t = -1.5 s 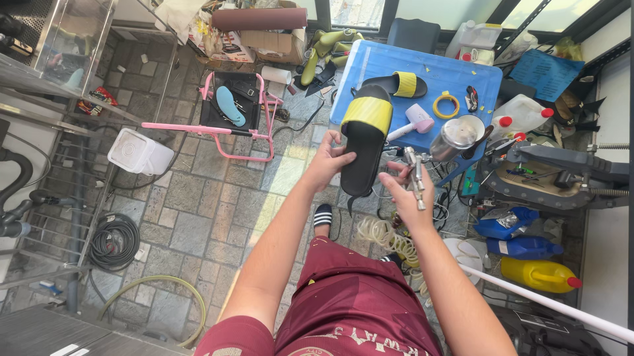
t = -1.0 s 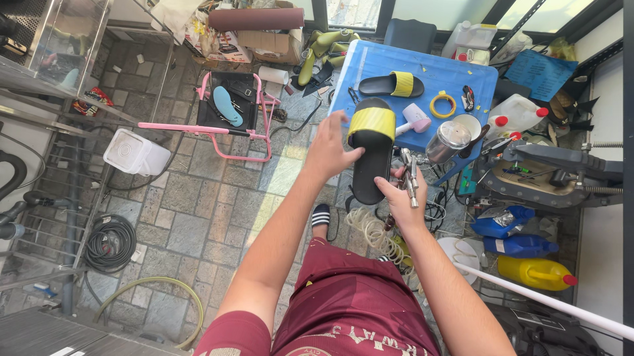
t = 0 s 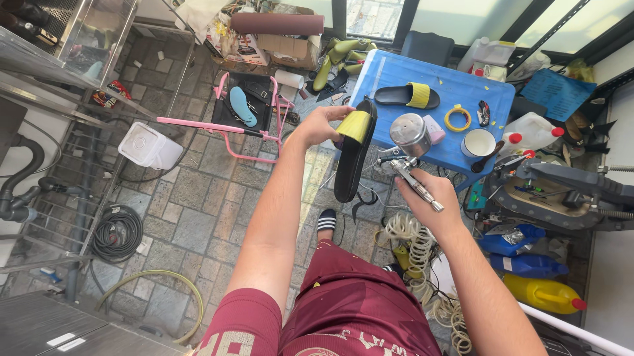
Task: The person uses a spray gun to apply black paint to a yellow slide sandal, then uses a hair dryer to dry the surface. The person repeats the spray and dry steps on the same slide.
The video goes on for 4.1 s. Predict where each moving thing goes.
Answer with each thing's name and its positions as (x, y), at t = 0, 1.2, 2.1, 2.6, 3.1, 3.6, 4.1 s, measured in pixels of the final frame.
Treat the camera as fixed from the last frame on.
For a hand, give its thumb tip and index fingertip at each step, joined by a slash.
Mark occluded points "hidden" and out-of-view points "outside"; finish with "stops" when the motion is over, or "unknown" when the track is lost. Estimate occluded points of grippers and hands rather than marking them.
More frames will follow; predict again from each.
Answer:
metal spray gun with cup: (406, 160) (393, 170) (397, 170) (391, 178) (405, 167) (394, 173) (389, 181)
right hand: (398, 180)/(406, 185) (386, 190)/(389, 191) (391, 191)/(395, 193) (386, 203)/(388, 202) (391, 184)/(402, 190) (388, 194)/(394, 198) (386, 208)/(391, 209)

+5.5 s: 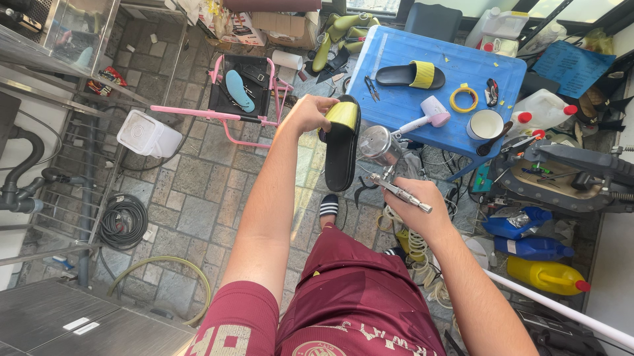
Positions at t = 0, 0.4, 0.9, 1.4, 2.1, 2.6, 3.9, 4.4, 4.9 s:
metal spray gun with cup: (387, 168) (383, 173) (387, 168) (399, 150) (409, 157) (412, 167) (407, 167) (414, 156) (414, 169)
left hand: (327, 131)/(338, 102) (325, 131)/(335, 103) (328, 132)/(342, 104) (329, 135)/(345, 106) (331, 134)/(336, 105) (329, 127)/(331, 108) (328, 128)/(330, 104) (329, 126)/(329, 107) (332, 126)/(328, 128)
right hand: (383, 192)/(391, 194) (386, 201)/(392, 202) (386, 194)/(387, 195) (390, 174)/(394, 178) (397, 179)/(403, 184) (401, 188)/(406, 193) (402, 192)/(406, 195) (402, 176)/(409, 181) (402, 184)/(409, 193)

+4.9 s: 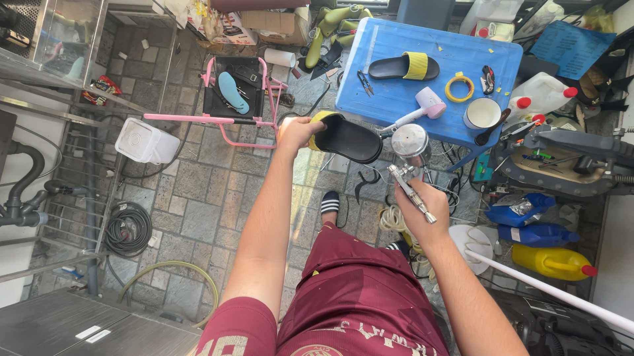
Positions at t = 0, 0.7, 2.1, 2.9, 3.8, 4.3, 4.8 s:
black slide sandal with yellow strap: (345, 137) (349, 157) (348, 158) (354, 154) (355, 160) (359, 154) (360, 155)
metal spray gun with cup: (409, 167) (424, 156) (425, 153) (416, 156) (447, 145) (418, 153) (410, 159)
left hand: (325, 126)/(322, 127) (327, 149)/(321, 161) (327, 151)/(319, 162) (333, 149)/(328, 162) (334, 151)/(325, 166) (339, 148)/(332, 167) (341, 148)/(332, 168)
right hand: (397, 183)/(404, 192) (411, 175)/(417, 179) (412, 173)/(416, 177) (405, 174)/(410, 179) (427, 164)/(431, 165) (407, 171)/(414, 178) (399, 179)/(402, 182)

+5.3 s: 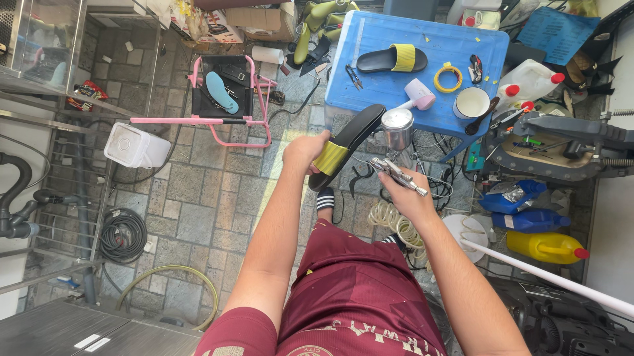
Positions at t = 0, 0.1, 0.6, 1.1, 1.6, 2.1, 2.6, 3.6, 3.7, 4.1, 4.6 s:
black slide sandal with yellow strap: (347, 145) (345, 145) (346, 147) (345, 145) (344, 147) (344, 146) (359, 135) (393, 139) (393, 139) (379, 129) (365, 128)
metal spray gun with cup: (395, 154) (397, 153) (419, 143) (396, 149) (394, 155) (415, 146) (429, 154) (439, 163) (443, 162) (455, 151) (417, 142)
left hand: (328, 133)/(318, 154) (328, 131)/(317, 152) (328, 131)/(315, 152) (328, 129)/(314, 151) (328, 129)/(313, 150) (328, 130)/(313, 150) (336, 132)/(338, 159) (381, 140)/(370, 129) (387, 144)/(378, 138) (371, 119)/(366, 123) (356, 117)/(353, 122)
right hand: (382, 175)/(382, 174) (382, 173)/(385, 179) (401, 160)/(405, 167) (382, 171)/(386, 173) (377, 174)/(381, 183) (397, 162)/(401, 169) (376, 174)/(399, 167) (382, 165)/(406, 162) (386, 162)/(409, 160) (423, 156)/(420, 158) (400, 162)/(406, 169)

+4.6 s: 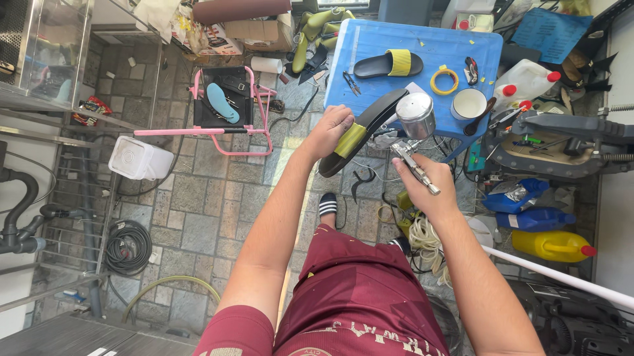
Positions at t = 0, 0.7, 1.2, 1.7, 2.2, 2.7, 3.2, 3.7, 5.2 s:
black slide sandal with yellow strap: (362, 131) (358, 133) (357, 131) (357, 133) (356, 133) (355, 134) (355, 135) (356, 136) (336, 120)
metal spray gun with cup: (412, 142) (404, 149) (398, 155) (413, 144) (403, 151) (394, 160) (402, 155) (415, 146) (392, 160)
left hand: (353, 121)/(350, 126) (351, 121)/(348, 127) (349, 118)/(346, 125) (350, 119)/(347, 126) (349, 119)/(346, 126) (348, 119)/(344, 127) (348, 120)/(344, 127) (348, 121)/(344, 128) (334, 105)/(330, 111)
right hand: (397, 162)/(403, 169) (388, 170)/(395, 179) (386, 177)/(388, 188) (396, 163)/(403, 181) (388, 170)/(394, 179) (381, 183)/(386, 198) (388, 175)/(396, 193) (397, 165)/(399, 172) (381, 182)/(388, 191)

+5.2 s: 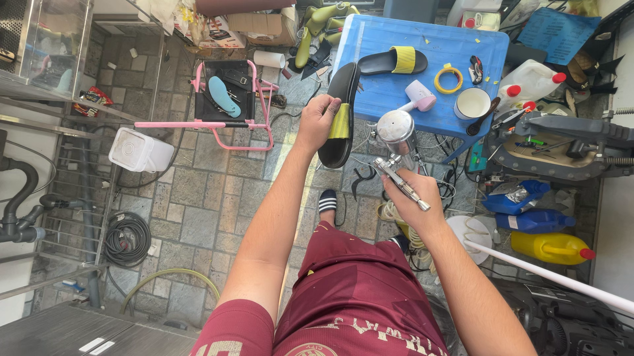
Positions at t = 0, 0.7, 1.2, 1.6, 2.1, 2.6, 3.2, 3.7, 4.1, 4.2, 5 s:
black slide sandal with yellow strap: (340, 116) (339, 116) (339, 117) (339, 117) (336, 117) (336, 118) (336, 117) (335, 115) (333, 122) (331, 127) (330, 131)
metal spray gun with cup: (396, 157) (394, 160) (399, 150) (393, 153) (387, 160) (396, 156) (402, 148) (392, 161) (410, 156) (414, 151) (394, 157)
left hand: (339, 101)/(334, 107) (340, 101)/(335, 107) (342, 102)/(337, 108) (341, 103)/(337, 109) (340, 101)/(336, 108) (339, 100)/(334, 107) (339, 100)/(334, 108) (338, 97)/(333, 107) (329, 98)/(326, 105) (326, 100)/(324, 108) (322, 102)/(319, 110)
right hand: (385, 179)/(391, 189) (383, 184)/(387, 186) (387, 171)/(391, 177) (382, 175)/(391, 183) (380, 185)/(387, 191) (384, 181)/(389, 184) (390, 169)/(393, 172) (383, 183)/(391, 193) (391, 178)/(397, 180) (395, 173)/(402, 176) (384, 178)/(391, 188)

